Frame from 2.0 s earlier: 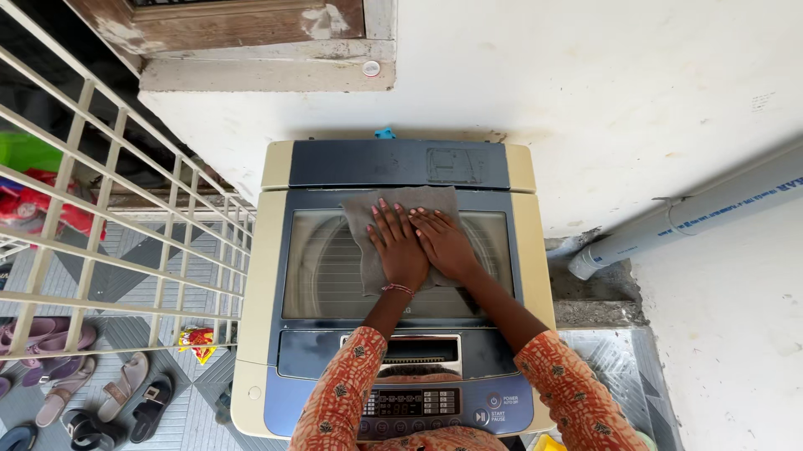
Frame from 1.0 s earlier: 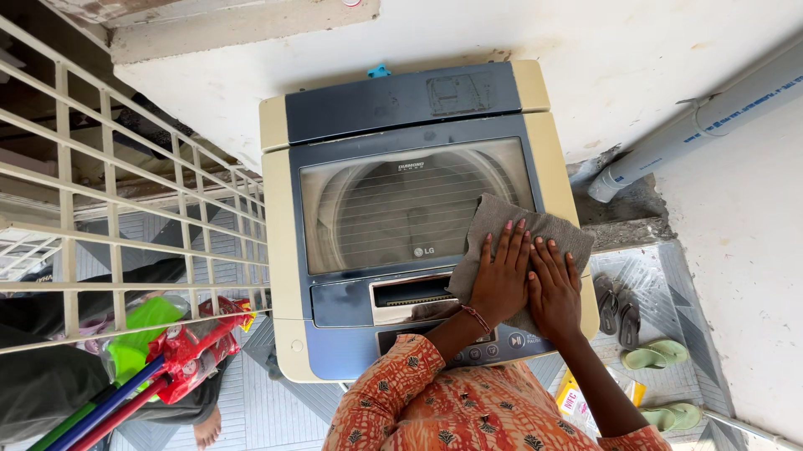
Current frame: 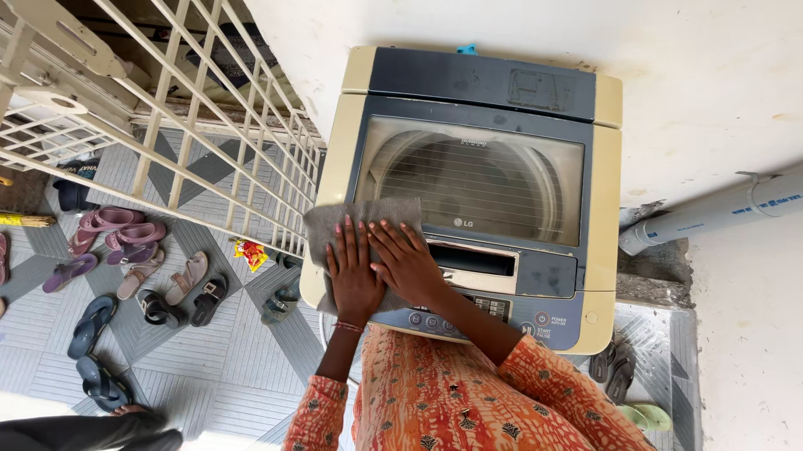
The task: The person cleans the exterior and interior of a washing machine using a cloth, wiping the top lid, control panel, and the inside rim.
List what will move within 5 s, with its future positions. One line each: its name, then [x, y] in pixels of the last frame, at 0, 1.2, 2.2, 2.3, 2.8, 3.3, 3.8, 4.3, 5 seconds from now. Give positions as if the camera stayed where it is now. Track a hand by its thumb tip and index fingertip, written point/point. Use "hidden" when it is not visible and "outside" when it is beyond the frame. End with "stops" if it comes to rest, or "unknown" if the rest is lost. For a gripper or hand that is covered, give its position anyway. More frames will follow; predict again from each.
grey cleaning cloth: [364, 244] [393, 276] [355, 260] [356, 279] [562, 312] [581, 302] [716, 173] outside outside
washing machine lid with glass window: [474, 182] [474, 182] [474, 182] [474, 182] [468, 190] [488, 167] [510, 60] [505, 34] [517, 12]
left hand: [381, 258]/[361, 225] [399, 292]/[389, 258] [354, 290]/[348, 255] [358, 310]/[352, 273] [458, 296]/[455, 261] [470, 244]/[438, 224] [512, 9]/outside outside outside
right hand: [373, 267]/[372, 235] [394, 293]/[405, 264] [348, 288]/[360, 254] [353, 310]/[367, 276] [566, 329]/[591, 312] [553, 304]/[575, 301] [693, 183]/[702, 151] outside outside

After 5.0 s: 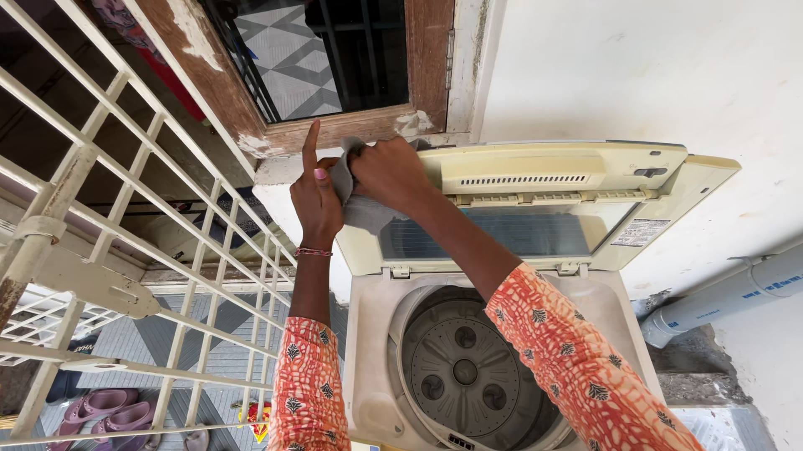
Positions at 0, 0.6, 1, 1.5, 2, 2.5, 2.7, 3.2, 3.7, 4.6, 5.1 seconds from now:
grey cleaning cloth: [359, 190] [449, 183] [626, 171] [688, 197] [579, 174] [463, 176] [418, 177] [388, 188] [381, 188] [377, 191] [408, 185]
left hand: [318, 168]/[316, 123] [332, 158]/[341, 147] [332, 160]/[341, 177] [329, 162]/[336, 176] [330, 167]/[339, 173] [329, 167]/[337, 175] [328, 167]/[336, 174] [329, 177]/[324, 159] [328, 179]/[316, 160] [329, 181]/[315, 168] [331, 178]/[318, 169]
right hand: [356, 188]/[375, 174] [442, 174]/[481, 167] [626, 179]/[641, 167] [722, 182]/[701, 183] [589, 160]/[591, 153] [461, 160]/[465, 147] [414, 170]/[425, 155] [369, 188]/[387, 160] [364, 177]/[384, 155] [367, 175]/[380, 161] [400, 181]/[418, 163]

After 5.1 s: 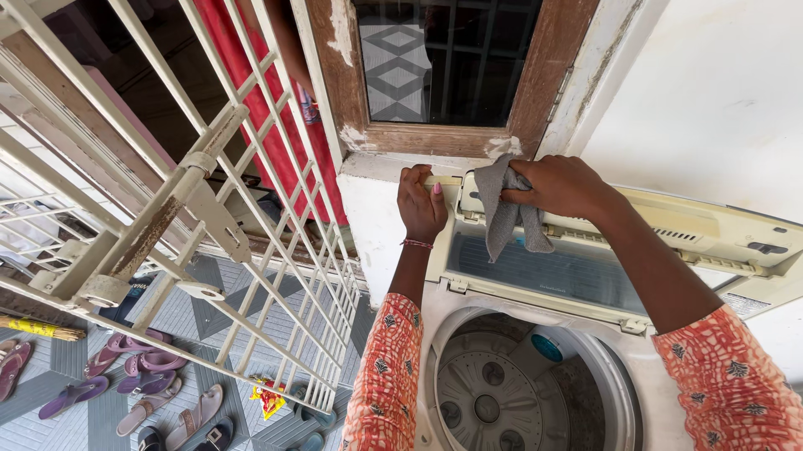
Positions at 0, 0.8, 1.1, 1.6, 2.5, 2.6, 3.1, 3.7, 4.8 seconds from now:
grey cleaning cloth: [508, 205] [528, 204] [608, 211] [742, 236] [488, 210] [507, 215] [695, 225] outside [441, 183]
washing machine lid with glass window: [592, 253] [575, 251] [585, 255] [590, 254] [604, 256] [610, 259] [594, 260] [605, 254] [603, 247]
left hand: [437, 180]/[425, 169] [440, 181]/[428, 172] [441, 179]/[431, 171] [442, 177]/[433, 172] [441, 178]/[429, 165] [438, 178]/[428, 167] [439, 174]/[431, 164] [441, 170]/[431, 162] [401, 260]/[411, 244]
right hand: [503, 200]/[522, 186] [527, 200]/[560, 211] [609, 204]/[660, 224] [722, 224]/[726, 238] [470, 203]/[493, 172] [490, 206]/[524, 191] [693, 218]/[734, 232] outside [418, 188]/[432, 164]

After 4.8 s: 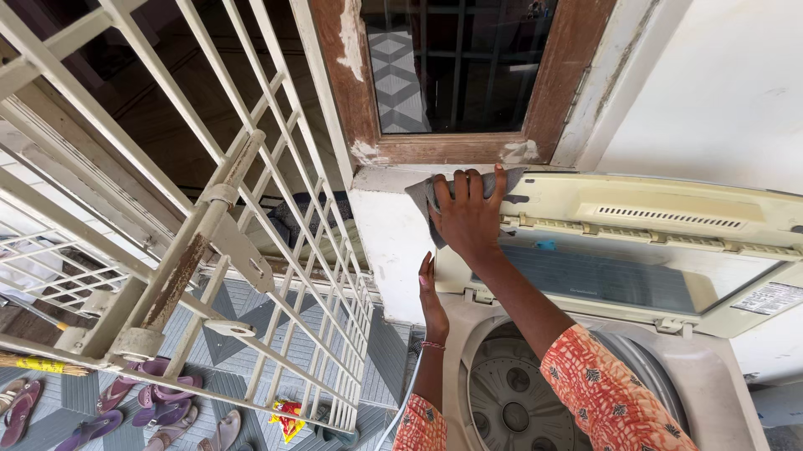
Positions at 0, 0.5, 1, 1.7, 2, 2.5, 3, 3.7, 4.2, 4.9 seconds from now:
grey cleaning cloth: [454, 200] [449, 204] [451, 206] [478, 261] [508, 268] [718, 299] outside outside [497, 288] [449, 209]
washing machine lid with glass window: [621, 251] [596, 254] [595, 256] [597, 256] [604, 253] [636, 258] [632, 243] [639, 247] [622, 257] [618, 252]
left hand: [417, 281]/[424, 263] [412, 287]/[423, 267] [409, 289]/[422, 268] [427, 291]/[420, 273] [443, 292]/[417, 273] [440, 259]/[406, 241] [433, 238]/[403, 229] [431, 245]/[416, 229] [408, 285]/[424, 273] [403, 292]/[408, 278]
right hand: [432, 207]/[444, 182] [430, 220]/[433, 195] [432, 208]/[430, 197] [469, 253]/[463, 232] [518, 259]/[515, 241] [680, 291]/[714, 272] outside [747, 265]/[790, 258] [485, 306]/[501, 275] [431, 222]/[429, 205]

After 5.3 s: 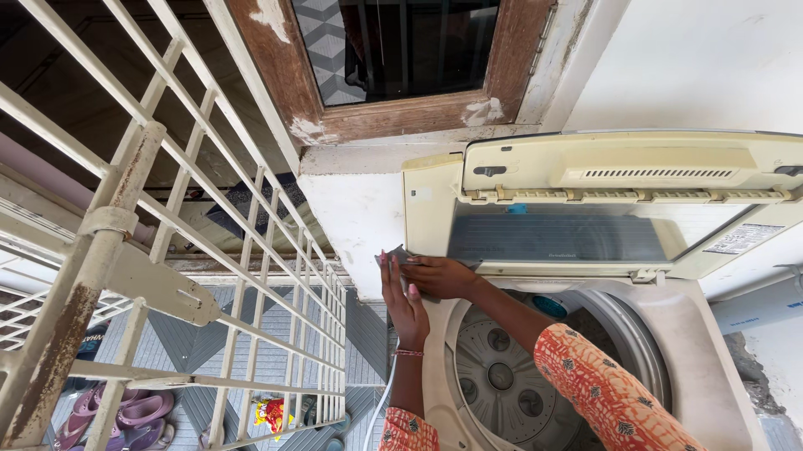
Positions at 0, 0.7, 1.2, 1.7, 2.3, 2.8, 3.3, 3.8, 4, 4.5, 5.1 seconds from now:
grey cleaning cloth: [412, 269] [663, 230] [579, 247] [400, 197] [469, 274] [652, 275] [498, 275] [465, 224] [559, 230] [666, 267] [433, 285]
left hand: [410, 284]/[393, 257] [448, 295]/[439, 263] [419, 284]/[402, 261] [397, 281]/[377, 259] [444, 286]/[442, 262] [448, 287]/[445, 261] [446, 289]/[439, 262] [445, 292]/[438, 263] [450, 293]/[446, 262] [452, 279]/[428, 251] [416, 281]/[403, 254]
right hand: [417, 284]/[404, 274] [644, 224]/[684, 203] [540, 246]/[558, 228] [394, 216]/[392, 197] [468, 293]/[467, 281] [630, 287]/[643, 273] [491, 297]/[500, 280] [474, 230]/[473, 220] [567, 231]/[577, 227] [640, 286]/[648, 262] [447, 300]/[448, 290]

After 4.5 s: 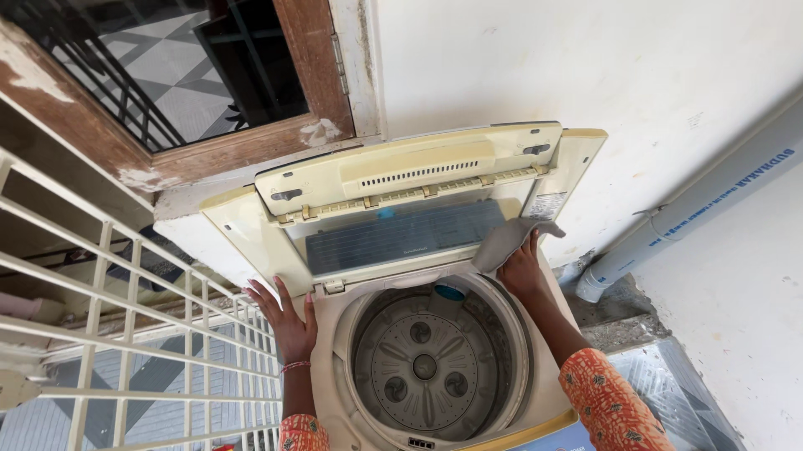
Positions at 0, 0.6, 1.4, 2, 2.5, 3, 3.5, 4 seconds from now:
grey cleaning cloth: [512, 241] [311, 304] [385, 288] [489, 264] [577, 141] [573, 138] [547, 229] [518, 262]
left hand: [309, 296]/[279, 274] [270, 306]/[262, 282] [287, 295]/[265, 278] [333, 298]/[294, 282] [410, 249]/[368, 225] [410, 261]/[373, 237] [413, 268]/[384, 238] [424, 340]/[395, 309]
right hand: [496, 262]/[498, 239] [326, 315]/[327, 304] [413, 292]/[385, 283] [504, 279]/[496, 263] [541, 165]/[555, 138] [552, 134]/[577, 120] [515, 242]/[521, 229] [509, 283]/[519, 257]

